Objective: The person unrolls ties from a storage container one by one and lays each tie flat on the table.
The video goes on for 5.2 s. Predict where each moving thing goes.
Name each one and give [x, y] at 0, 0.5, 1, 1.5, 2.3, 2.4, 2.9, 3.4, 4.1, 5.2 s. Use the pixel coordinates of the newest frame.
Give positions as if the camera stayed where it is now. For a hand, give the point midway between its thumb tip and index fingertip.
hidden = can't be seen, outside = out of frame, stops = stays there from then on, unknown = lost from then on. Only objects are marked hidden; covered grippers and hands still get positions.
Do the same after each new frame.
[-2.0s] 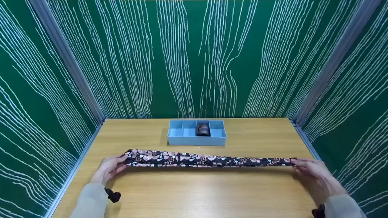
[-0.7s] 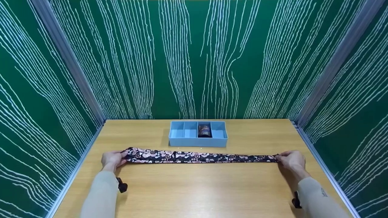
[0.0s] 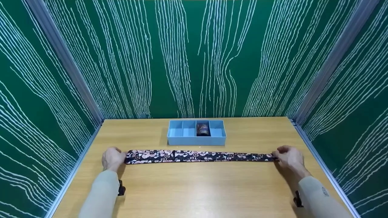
left hand: [131, 152] [142, 141] [156, 136] [168, 131] [181, 128] stops
right hand: [284, 150] [273, 144] [258, 136] [240, 130] [217, 128] [215, 127] [206, 126] [208, 131] [208, 130] [208, 122]

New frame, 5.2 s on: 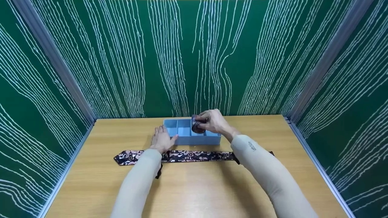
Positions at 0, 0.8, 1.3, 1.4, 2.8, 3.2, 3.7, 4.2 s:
blue and orange patterned tie: [198, 125] [201, 140] [205, 159] [206, 162] [202, 174] stops
left hand: [178, 128] [188, 138] [204, 155] [205, 158] [203, 168] [204, 171] [200, 173] [197, 173]
right hand: [204, 121] [209, 138] [214, 157] [214, 159] [214, 173] [215, 175] [220, 174] [222, 176]

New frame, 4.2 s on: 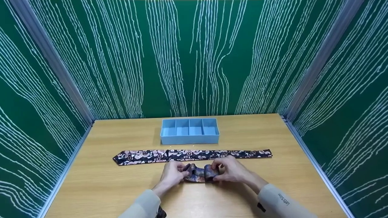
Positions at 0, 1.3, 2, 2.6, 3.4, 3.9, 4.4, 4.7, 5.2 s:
blue and orange patterned tie: [201, 174] [203, 175] [206, 175] [207, 175] [209, 175] [212, 175] stops
right hand: [220, 174] [224, 171] [232, 171] [233, 174] [236, 173] [245, 175] [241, 173] [242, 173] [245, 174]

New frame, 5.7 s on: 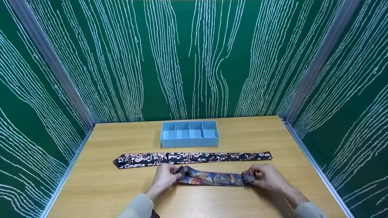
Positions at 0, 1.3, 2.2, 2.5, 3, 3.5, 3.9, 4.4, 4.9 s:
blue and orange patterned tie: [215, 179] [219, 179] [216, 179] [213, 179] [208, 178] [203, 178] [201, 177] [199, 177] [197, 178]
left hand: [189, 173] [188, 173] [181, 173] [175, 172] [169, 171] [158, 169] [156, 170] [147, 171] [142, 170]

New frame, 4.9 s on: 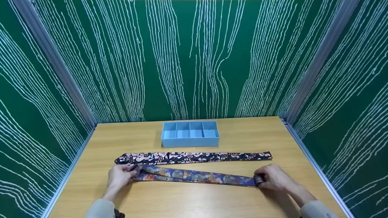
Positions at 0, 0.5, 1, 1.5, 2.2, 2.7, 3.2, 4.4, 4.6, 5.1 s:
left hand: [143, 170] [133, 171] [131, 171] [125, 171] [123, 173] [122, 172] [120, 174] [116, 176] [116, 175] [118, 171]
right hand: [263, 179] [265, 179] [265, 180] [272, 176] [283, 170] [284, 173] [283, 172] [276, 174] [282, 170] [285, 166]

